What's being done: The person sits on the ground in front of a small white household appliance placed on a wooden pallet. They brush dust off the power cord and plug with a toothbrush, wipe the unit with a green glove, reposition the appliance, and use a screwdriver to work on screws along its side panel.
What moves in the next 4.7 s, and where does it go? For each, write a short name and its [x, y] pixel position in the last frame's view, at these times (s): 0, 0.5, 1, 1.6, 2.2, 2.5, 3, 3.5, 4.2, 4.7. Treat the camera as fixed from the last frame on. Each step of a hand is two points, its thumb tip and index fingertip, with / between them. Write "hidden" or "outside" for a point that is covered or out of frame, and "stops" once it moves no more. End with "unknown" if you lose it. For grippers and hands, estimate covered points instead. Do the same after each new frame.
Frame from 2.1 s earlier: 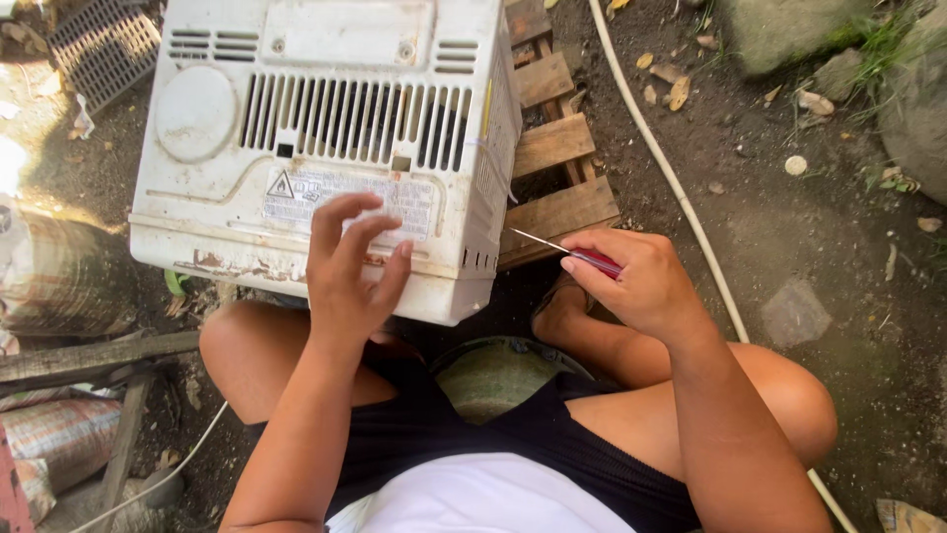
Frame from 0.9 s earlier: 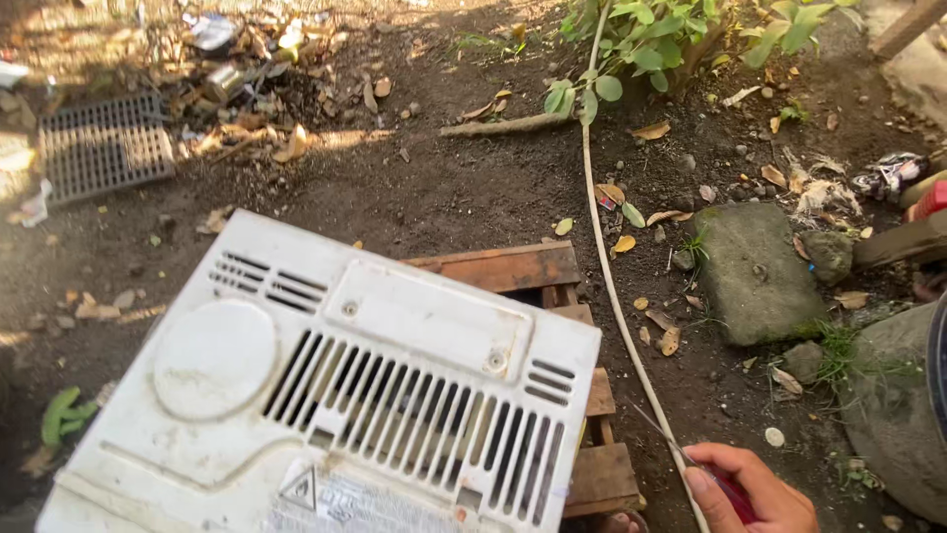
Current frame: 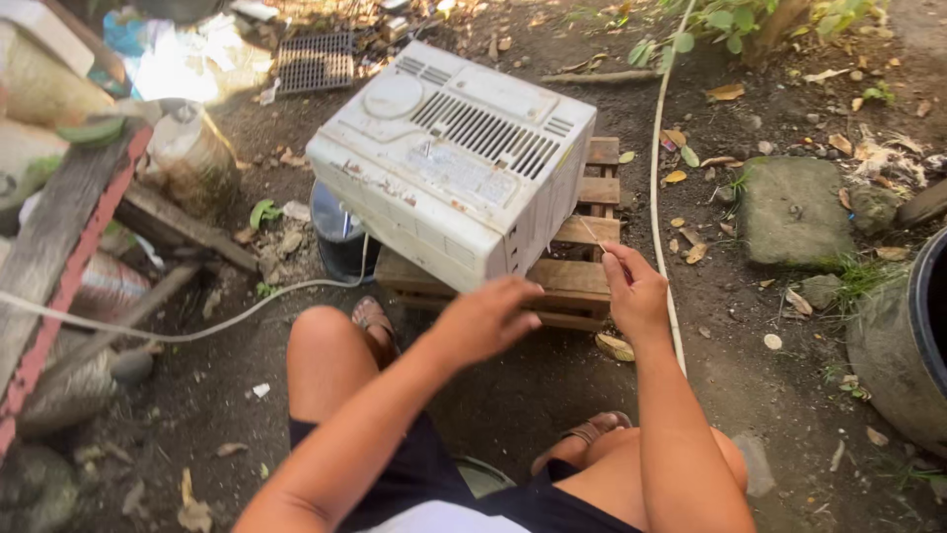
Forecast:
red-handled screwdriver: [610, 256] [628, 250] [609, 238] [602, 167] [614, 184] [614, 225] [591, 182] [579, 207] [583, 205] [584, 198]
thin white strip with yellow tag: hidden hidden hidden hidden [560, 217] [564, 201] [553, 218] [544, 235] [549, 203] [549, 199]
left hand: [534, 327]/[536, 295] [519, 285]/[515, 262] [522, 223]/[517, 219] [519, 213]/[512, 215] stops
right hand: [606, 259]/[607, 247] [629, 252]/[629, 239] [598, 240]/[602, 234] [564, 164]/[585, 176] [590, 170]/[605, 185] [591, 198]/[603, 216] [561, 179]/[580, 186] [544, 205]/[560, 219] [549, 203]/[565, 216] [551, 195]/[571, 210]

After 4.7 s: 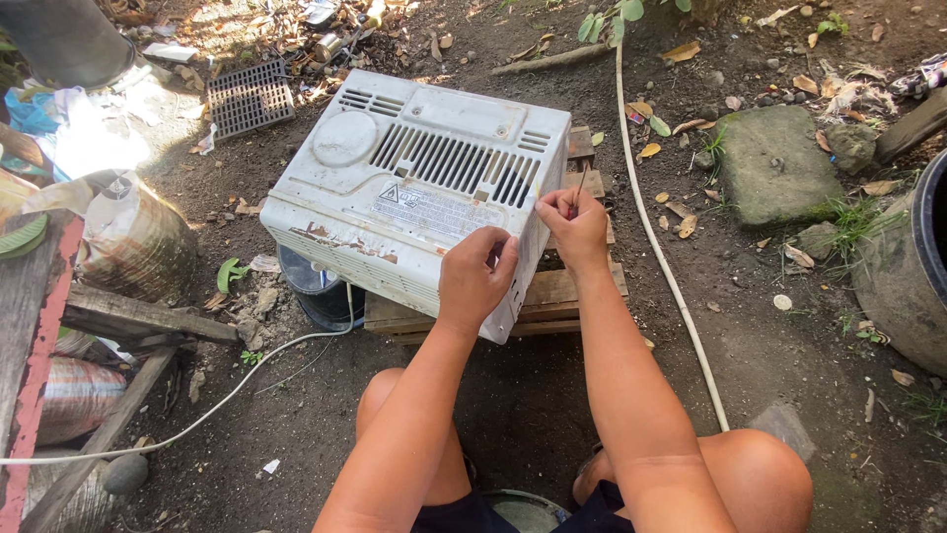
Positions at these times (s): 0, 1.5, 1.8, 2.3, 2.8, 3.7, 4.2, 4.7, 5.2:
red-handled screwdriver: [576, 203] [569, 199] [573, 201] [576, 235] [578, 228] [588, 206] [571, 212] [597, 202] [598, 186]
thin white strip with yellow tag: [537, 209] [527, 197] [534, 202] [536, 222] [538, 213] [560, 224] [546, 204] [548, 209] [545, 200]
left hand: [516, 240]/[508, 243] [533, 185]/[528, 183] [536, 186]/[530, 184] [537, 197]/[532, 192] [530, 204]/[527, 198] [530, 185]/[528, 184] [529, 187]/[526, 185] [525, 191]/[519, 179] [527, 196]/[522, 194]
right hand: [540, 205]/[565, 218] [531, 198]/[546, 210] [534, 203]/[554, 212] [537, 222]/[559, 231] [549, 214]/[567, 221] [554, 201]/[576, 212] [543, 212]/[556, 218] [558, 212]/[584, 213] [554, 197]/[579, 205]

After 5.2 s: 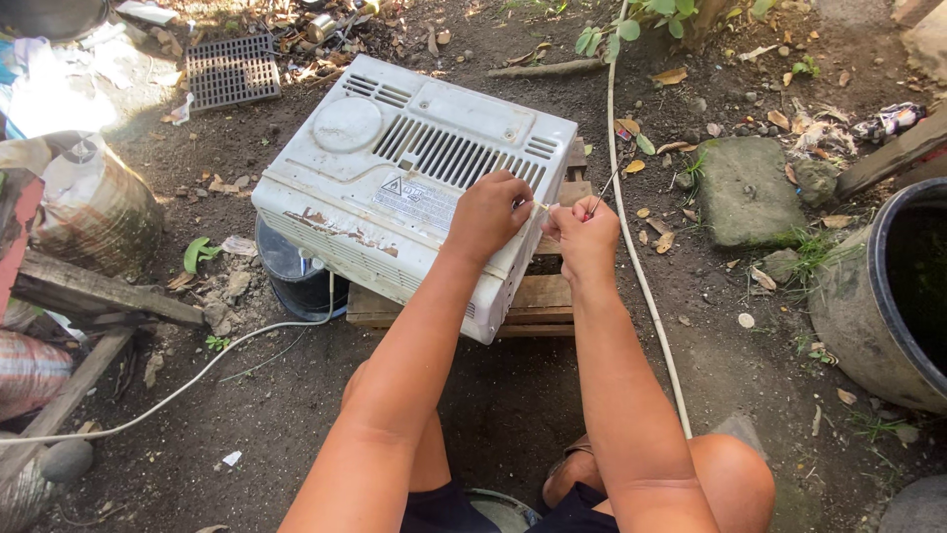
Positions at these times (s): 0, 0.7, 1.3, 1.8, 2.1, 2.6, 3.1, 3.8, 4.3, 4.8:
red-handled screwdriver: [598, 200] [669, 217] [793, 286] [666, 254] [582, 303] [636, 310] [711, 279] [559, 328] [528, 348] [529, 348]
thin white strip with yellow tag: [545, 209] [581, 211] [680, 252] [526, 239] [532, 289] [576, 261] [637, 291] [608, 317] stops
left hand: [531, 204]/[526, 202] [526, 192]/[520, 193] [610, 252]/[611, 204] [466, 252]/[485, 264] [497, 263]/[520, 260] [576, 311]/[580, 286] [494, 247]/[478, 225] [526, 253]/[517, 233] [524, 247]/[512, 230] [528, 245]/[517, 225]
right hand: [554, 207]/[578, 217] [625, 220]/[652, 233] [743, 266]/[767, 300] [605, 254]/[633, 277] [536, 296]/[561, 315] [593, 308]/[616, 332] [679, 268]/[693, 289] [550, 322]/[550, 314] [523, 348]/[524, 342] [523, 347]/[524, 341]

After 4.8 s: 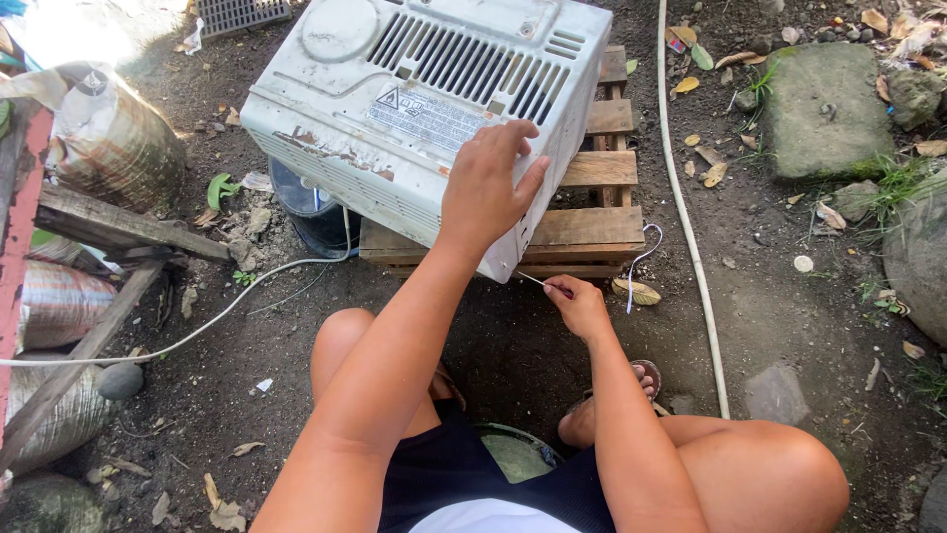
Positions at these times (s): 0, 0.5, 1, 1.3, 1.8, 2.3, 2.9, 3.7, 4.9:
left hand: [544, 161]/[531, 136] [545, 162]/[532, 136] [510, 192]/[492, 167] [526, 187]/[517, 140] [521, 185]/[506, 135] [513, 172]/[497, 122] [509, 168]/[493, 123] stops
right hand: [543, 284]/[545, 279] [537, 275]/[540, 272] [534, 277]/[521, 283] [527, 281]/[528, 287] [547, 264]/[536, 266] [546, 264]/[547, 290] [549, 265]/[545, 287] [542, 268]/[544, 275] [550, 258]/[551, 268]

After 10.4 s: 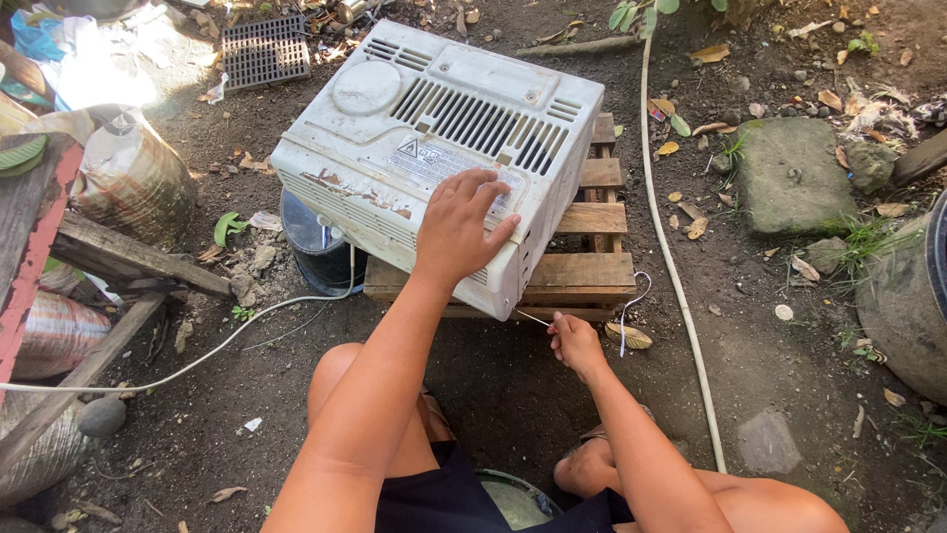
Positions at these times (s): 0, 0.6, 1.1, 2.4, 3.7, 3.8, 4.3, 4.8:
red-handled screwdriver: [549, 324] [548, 324] [549, 322] [560, 322] [577, 311] [592, 303] [614, 281] [583, 312]
left hand: [515, 216]/[501, 189] [516, 217]/[503, 189] [514, 218]/[502, 189] [483, 299]/[511, 286] [551, 282]/[565, 283] [568, 300]/[572, 295] [557, 317]/[563, 289] [527, 201]/[524, 188]
right hand: [551, 307]/[547, 324] [548, 308]/[543, 323] [546, 312]/[544, 315] [547, 322]/[552, 314] [560, 310]/[561, 301] [574, 298]/[576, 292] [601, 271]/[605, 267] [575, 308]/[574, 296]

